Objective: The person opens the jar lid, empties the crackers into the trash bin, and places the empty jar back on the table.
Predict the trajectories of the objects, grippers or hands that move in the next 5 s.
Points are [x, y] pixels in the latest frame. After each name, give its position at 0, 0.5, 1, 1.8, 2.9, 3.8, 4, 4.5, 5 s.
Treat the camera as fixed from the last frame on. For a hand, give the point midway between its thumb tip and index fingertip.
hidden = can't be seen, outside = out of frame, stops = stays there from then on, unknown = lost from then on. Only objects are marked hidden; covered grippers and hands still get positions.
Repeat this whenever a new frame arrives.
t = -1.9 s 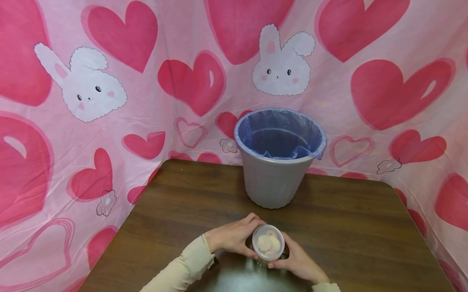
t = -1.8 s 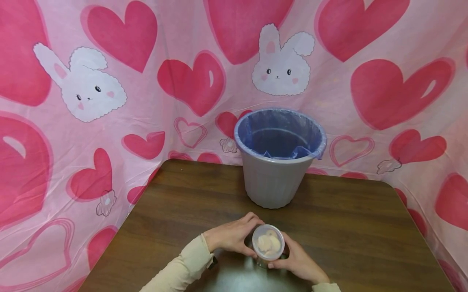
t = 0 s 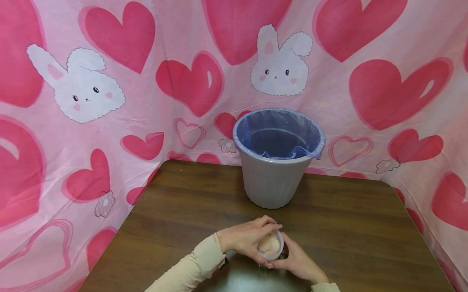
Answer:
round translucent plastic lid: [268, 244] [268, 245] [268, 244] [267, 244] [267, 242] [264, 238] [262, 238] [258, 237] [256, 235]
left hand: [277, 248] [279, 250] [280, 252] [269, 247] [270, 246] [265, 242] unknown

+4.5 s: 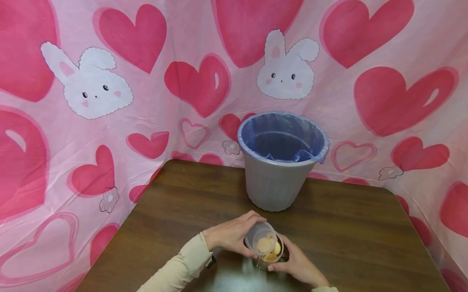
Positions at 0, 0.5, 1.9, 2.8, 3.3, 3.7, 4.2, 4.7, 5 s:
round translucent plastic lid: [260, 238] [258, 237] [244, 225] [235, 219] [227, 217] [220, 217] [213, 216] [207, 214] [205, 214]
left hand: [263, 242] [260, 240] [246, 230] [234, 222] [227, 219] [220, 218] [215, 217] [210, 215] [206, 214]

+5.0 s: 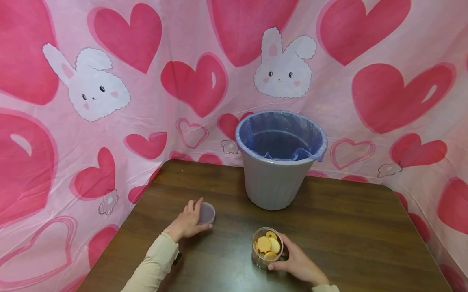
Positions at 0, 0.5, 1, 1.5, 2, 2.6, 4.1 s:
left hand: [205, 214] [202, 215] [201, 215] [203, 216] [202, 214] [201, 214] [205, 192]

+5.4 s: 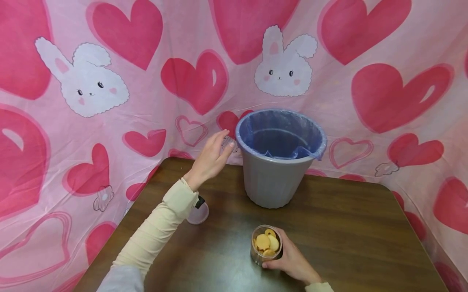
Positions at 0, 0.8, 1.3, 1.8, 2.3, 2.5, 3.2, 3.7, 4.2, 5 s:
left hand: [231, 138] [250, 132] [255, 129] unknown

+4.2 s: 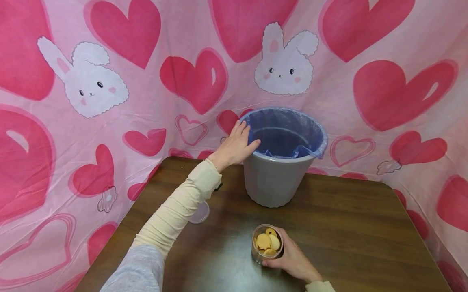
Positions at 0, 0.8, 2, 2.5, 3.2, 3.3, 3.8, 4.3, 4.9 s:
clear plastic jar of crackers: [267, 244] [269, 243] [281, 230] [289, 225] [305, 217] [307, 217] [316, 209] [322, 204] [330, 200]
right hand: [266, 246] [268, 245] [281, 231] [289, 224] [306, 217] [308, 216] [318, 210] [325, 203] [333, 196]

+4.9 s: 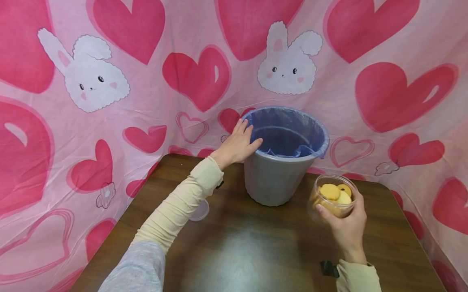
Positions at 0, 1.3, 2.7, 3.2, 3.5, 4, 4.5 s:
clear plastic jar of crackers: [332, 200] [346, 188] [355, 168] [354, 159] [355, 152] [358, 142] [354, 134]
right hand: [335, 196] [349, 183] [357, 164] [355, 154] [356, 146] [358, 136] [354, 128]

